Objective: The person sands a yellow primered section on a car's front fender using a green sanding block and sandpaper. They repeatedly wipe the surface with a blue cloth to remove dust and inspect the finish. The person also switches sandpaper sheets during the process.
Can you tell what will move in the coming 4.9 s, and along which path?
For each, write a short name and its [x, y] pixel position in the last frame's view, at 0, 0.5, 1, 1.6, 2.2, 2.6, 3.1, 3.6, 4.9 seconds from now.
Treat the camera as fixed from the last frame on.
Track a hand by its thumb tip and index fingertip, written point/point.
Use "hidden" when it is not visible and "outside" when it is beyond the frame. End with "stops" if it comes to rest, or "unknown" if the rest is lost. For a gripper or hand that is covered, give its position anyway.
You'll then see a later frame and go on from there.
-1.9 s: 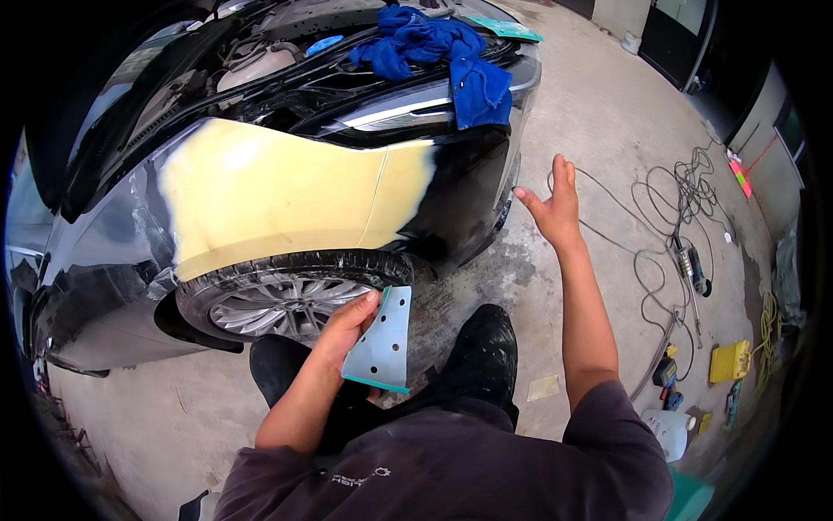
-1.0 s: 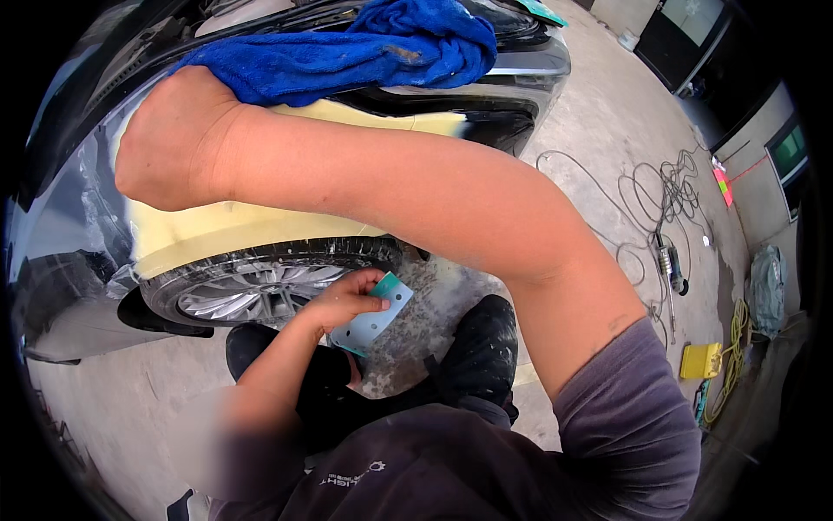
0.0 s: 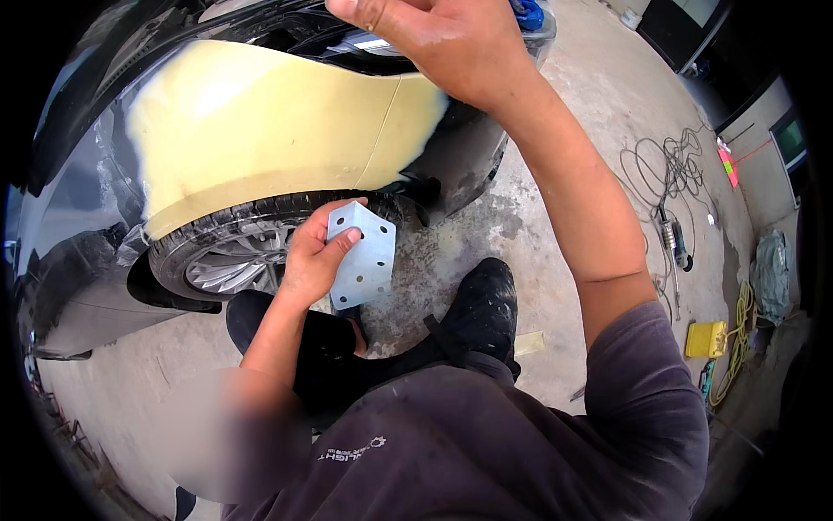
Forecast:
blue cloth: [526, 13] [526, 13] [526, 13] [526, 13] [526, 13] [526, 13] [526, 13] [526, 13] outside
green perforated sandpaper sheet: [363, 255] [431, 254] [435, 260] [470, 256] [545, 225] [602, 196] [567, 141] [529, 201] [458, 124]
left hand: [363, 232]/[368, 204] [382, 240]/[403, 203] [432, 244]/[430, 202] [467, 241]/[472, 209] [546, 200]/[544, 172] [596, 172]/[592, 156] [574, 130]/[564, 122] [538, 185]/[512, 171] [432, 105]/[422, 117]
right hand: [337, 34]/outside [472, 252]/[449, 243] [451, 253]/[442, 253] [474, 249]/[476, 255] [557, 213]/[561, 227] [617, 200]/[620, 218] [577, 156]/[584, 159] [536, 200]/[544, 196] [519, 24]/outside

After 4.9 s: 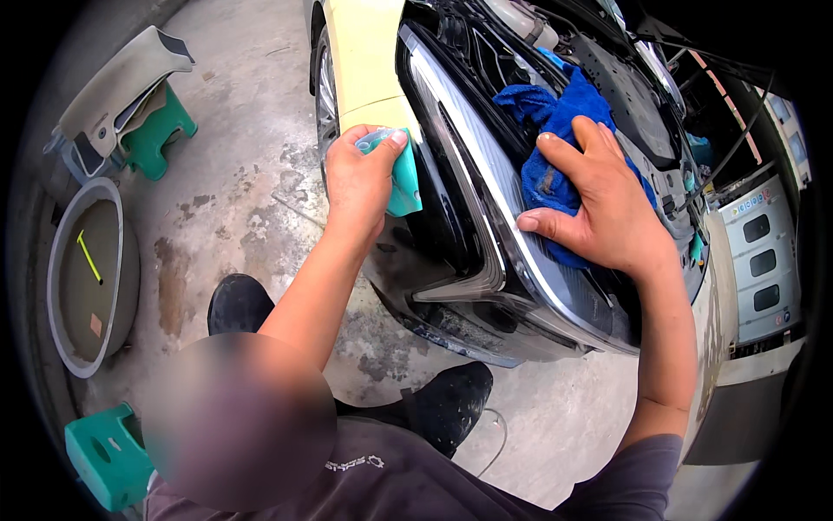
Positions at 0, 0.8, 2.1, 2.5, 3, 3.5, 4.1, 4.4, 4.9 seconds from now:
blue cloth: [562, 146] [555, 89] [506, 71] [512, 69] [528, 78] [531, 77] [514, 74] [515, 76] [504, 72]
green perforated sandpaper sheet: [398, 172] [402, 141] [382, 134] [390, 143] [399, 124] [393, 103] [391, 125] [392, 136] [375, 121]
left hand: [402, 133]/[395, 134] [395, 105]/[376, 110] [374, 102]/[365, 108] [386, 108]/[370, 111] [392, 98]/[377, 100] [388, 82]/[372, 86] [389, 100]/[375, 100] [391, 107]/[376, 110] [385, 84]/[374, 94]
right hand: [532, 203]/[551, 149] [460, 123]/[432, 114] [393, 62]/[389, 56] [392, 52]/[388, 42] [409, 37]/[407, 20] [402, 40]/[401, 21] [405, 60]/[398, 60] [405, 70]/[392, 57] [409, 64]/[393, 62]

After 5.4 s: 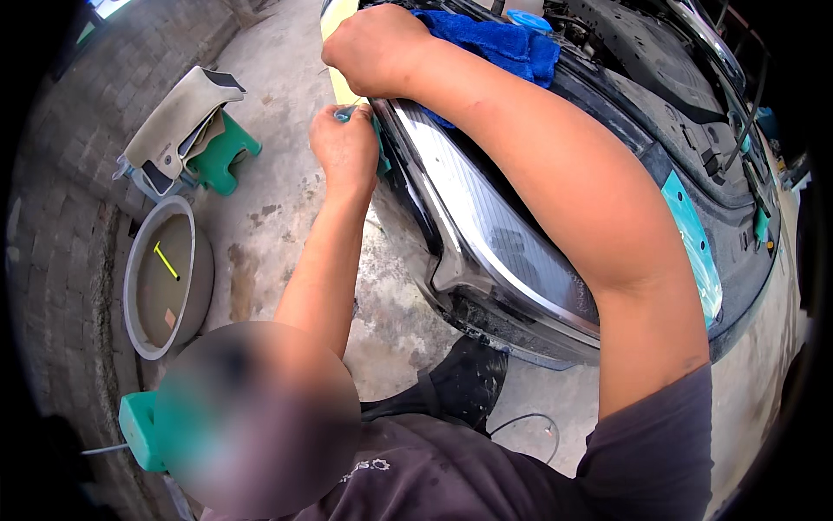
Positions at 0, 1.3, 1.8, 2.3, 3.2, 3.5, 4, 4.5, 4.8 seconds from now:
green perforated sandpaper sheet: [371, 135] [375, 143] [372, 137] [378, 162] [386, 131] [377, 124] [380, 125] [384, 117] [381, 116]
left hand: [363, 103]/[356, 111] [369, 113]/[360, 122] [362, 103]/[358, 112] [385, 144]/[376, 144] [378, 115]/[368, 119] [377, 117]/[366, 121] [365, 89]/[364, 92] [371, 103]/[358, 102] [370, 99]/[360, 101]
right hand: [363, 67]/[356, 65] [360, 67]/[352, 69] [361, 68]/[354, 70] [369, 67]/[362, 66] [370, 60]/[360, 57] [367, 60]/[359, 57] [366, 48]/[353, 30] [362, 52]/[347, 34] [363, 54]/[356, 46]

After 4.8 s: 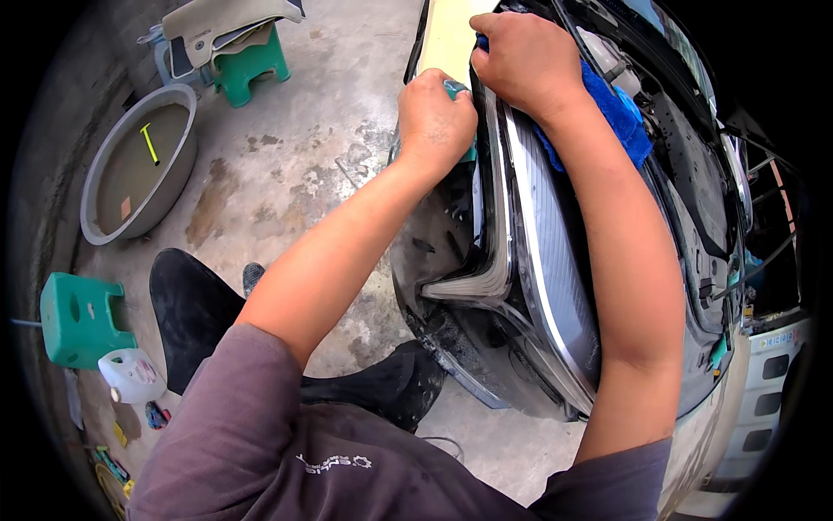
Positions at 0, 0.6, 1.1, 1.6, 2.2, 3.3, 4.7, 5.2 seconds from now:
green perforated sandpaper sheet: [463, 109] [474, 112] [477, 101] [468, 63] [479, 89] [461, 158] [462, 103] [481, 142]
left hand: [464, 88]/[450, 84] [473, 100]/[460, 99] [474, 95]/[459, 93] [470, 65]/[455, 66] [471, 62]/[455, 61] [462, 121]/[447, 118] [463, 81]/[449, 82] [486, 128]/[470, 128]
right hand: [490, 47]/[485, 35] [498, 49]/[486, 39] [496, 50]/[487, 37] [502, 35]/[497, 15] [499, 42]/[491, 27] [491, 54]/[484, 50] [472, 53]/[485, 32] [498, 61]/[507, 47]

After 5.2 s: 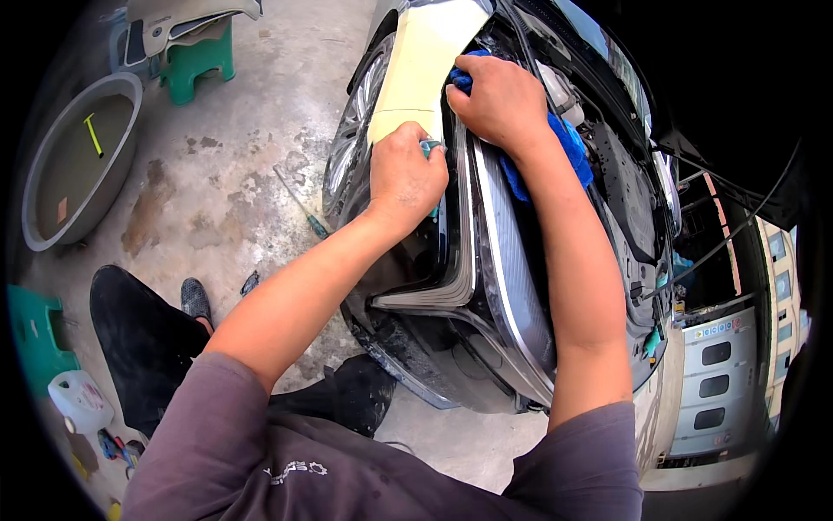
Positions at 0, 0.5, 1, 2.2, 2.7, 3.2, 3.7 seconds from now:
blue cloth: [560, 141] [504, 140] [503, 45] [132, 118] [80, 203] [85, 206] [126, 50]
green perforated sandpaper sheet: [432, 159] [266, 195] [242, 229] [51, 224] [51, 223] [52, 222] [56, 230]
left hand: [438, 147]/[422, 146] [274, 175]/[267, 176] [253, 212]/[248, 208] [48, 210]/[45, 214] [55, 218]/[53, 219] [51, 221]/[49, 222] [56, 229]/[54, 231]
right hand: [458, 86]/[466, 73] [475, 201]/[477, 183] [441, 53]/[453, 53] [131, 88]/[146, 81] [86, 203]/[87, 196] [98, 209]/[97, 205] [135, 11]/[145, 4]

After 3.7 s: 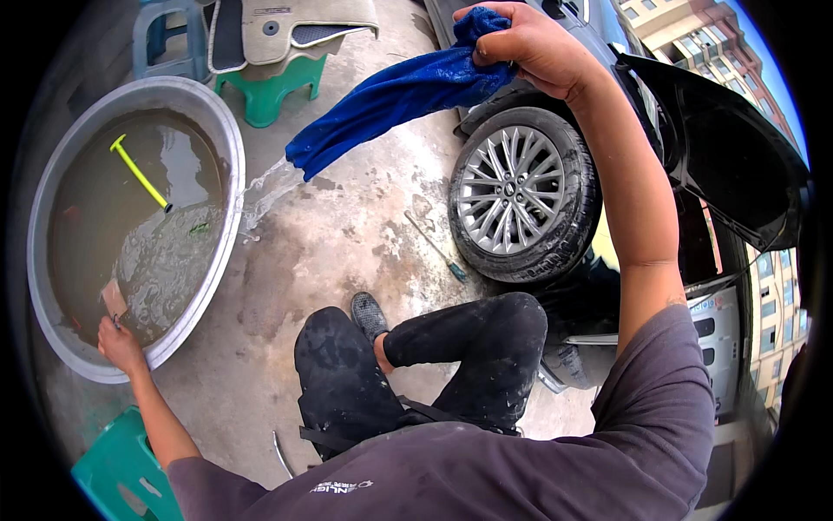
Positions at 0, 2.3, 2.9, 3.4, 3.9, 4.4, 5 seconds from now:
blue cloth: [401, 96] [632, 259] [633, 236] [651, 226] stops
green perforated sandpaper sheet: [116, 320] hidden [446, 290] [610, 269] [612, 254] [611, 244] [619, 221]
left hand: [115, 319]/[112, 321] [125, 289]/[117, 269] [455, 270]/[446, 269] [621, 254]/[615, 252] [623, 237]/[616, 234] [622, 228]/[616, 221] [631, 214]/[623, 205]
right hand: [474, 52]/[452, 30] [615, 272]/[626, 265] [648, 238]/[648, 230] [665, 224]/[665, 212] [670, 226]/[670, 215] [671, 227]/[671, 216] [679, 224]/[676, 219]

